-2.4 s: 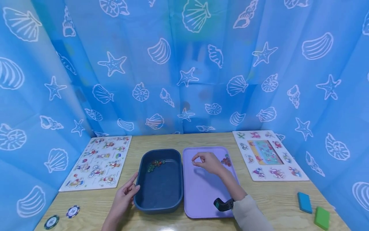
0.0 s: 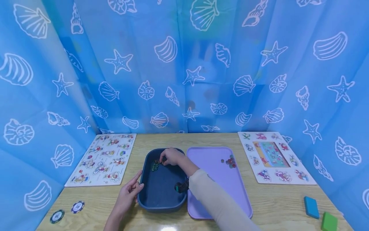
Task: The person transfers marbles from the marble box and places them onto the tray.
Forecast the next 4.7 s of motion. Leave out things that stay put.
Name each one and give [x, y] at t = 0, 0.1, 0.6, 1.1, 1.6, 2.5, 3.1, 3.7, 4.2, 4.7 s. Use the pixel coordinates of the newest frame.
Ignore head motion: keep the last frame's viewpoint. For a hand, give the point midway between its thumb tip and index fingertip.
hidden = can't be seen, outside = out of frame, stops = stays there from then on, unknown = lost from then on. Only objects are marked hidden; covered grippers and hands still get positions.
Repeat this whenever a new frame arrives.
red glass marble: [162, 162] [162, 162] [173, 156] [210, 165] [216, 162] [216, 162] [216, 162] [216, 162] hidden hidden
green glass marble: hidden hidden hidden hidden hidden hidden [157, 169] [165, 154] [204, 160] [214, 166]
right hand: [165, 162] [165, 162] [175, 154] [206, 163] [205, 158] [159, 161] [160, 167] [167, 153] [203, 158] [205, 160]

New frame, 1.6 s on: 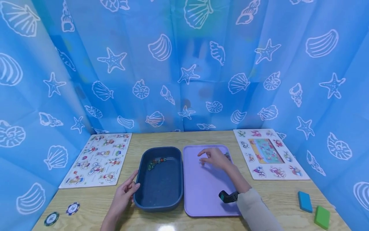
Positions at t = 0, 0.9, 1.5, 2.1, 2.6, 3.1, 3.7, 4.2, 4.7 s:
green glass marble: hidden hidden [152, 168] [159, 154] [199, 158] [209, 164] stops
right hand: [201, 156] [155, 160] [156, 166] [163, 152] [199, 156] [201, 158] [165, 150] [156, 159] [157, 162]

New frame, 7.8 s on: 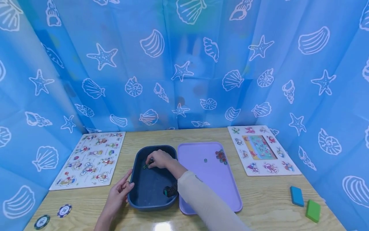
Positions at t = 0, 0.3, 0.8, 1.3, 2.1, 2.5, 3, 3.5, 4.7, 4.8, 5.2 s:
green glass marble: [148, 166] [147, 161] [181, 158] [196, 167] [202, 164] [206, 163] [206, 163] [206, 163] hidden hidden hidden
green glass marble: hidden hidden hidden hidden hidden hidden [146, 163] [143, 161] [193, 162] stops
right hand: [152, 164] [152, 159] [183, 155] [197, 163] [162, 152] [152, 154] [154, 159] [153, 157] [196, 158] [192, 155] [162, 151]

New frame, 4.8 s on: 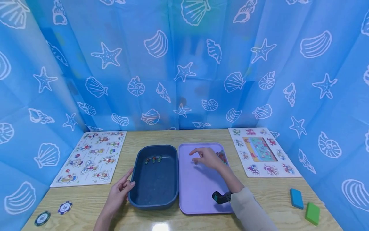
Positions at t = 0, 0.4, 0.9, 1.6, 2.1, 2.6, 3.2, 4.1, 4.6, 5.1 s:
green glass marble: hidden hidden hidden [152, 162] [162, 153] [196, 164] stops
green glass marble: hidden hidden hidden hidden hidden hidden hidden hidden [148, 163] [160, 153]
right hand: [193, 155] [164, 150] [151, 154] [155, 160] [166, 152] [198, 162] [194, 156] [151, 156] [153, 162] [163, 152]

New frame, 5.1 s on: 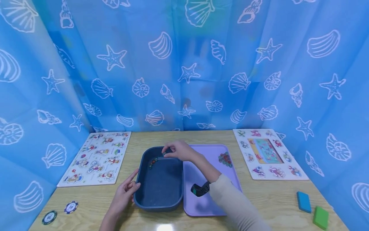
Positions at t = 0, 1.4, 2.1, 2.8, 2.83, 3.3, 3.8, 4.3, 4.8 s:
green glass marble: [164, 154] [214, 164] [214, 164] [214, 164] [214, 164] hidden hidden hidden hidden
red glass marble: hidden [151, 162] [151, 162] [153, 160] [153, 159] [188, 153] [207, 165] [211, 163] [215, 161]
right hand: [167, 153] [181, 150] [155, 155] [157, 157] [158, 157] [189, 152] [208, 163] [196, 153] [157, 152]

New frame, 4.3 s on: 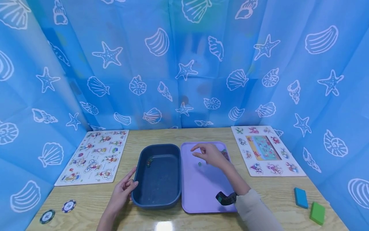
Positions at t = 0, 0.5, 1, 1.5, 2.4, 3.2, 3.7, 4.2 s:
red glass marble: [149, 162] [149, 162] [149, 162] [150, 165] [194, 155] [207, 159] [215, 162] [215, 162]
right hand: [194, 151] [155, 150] [151, 158] [154, 163] [195, 154] [200, 155] [158, 152] [153, 157]

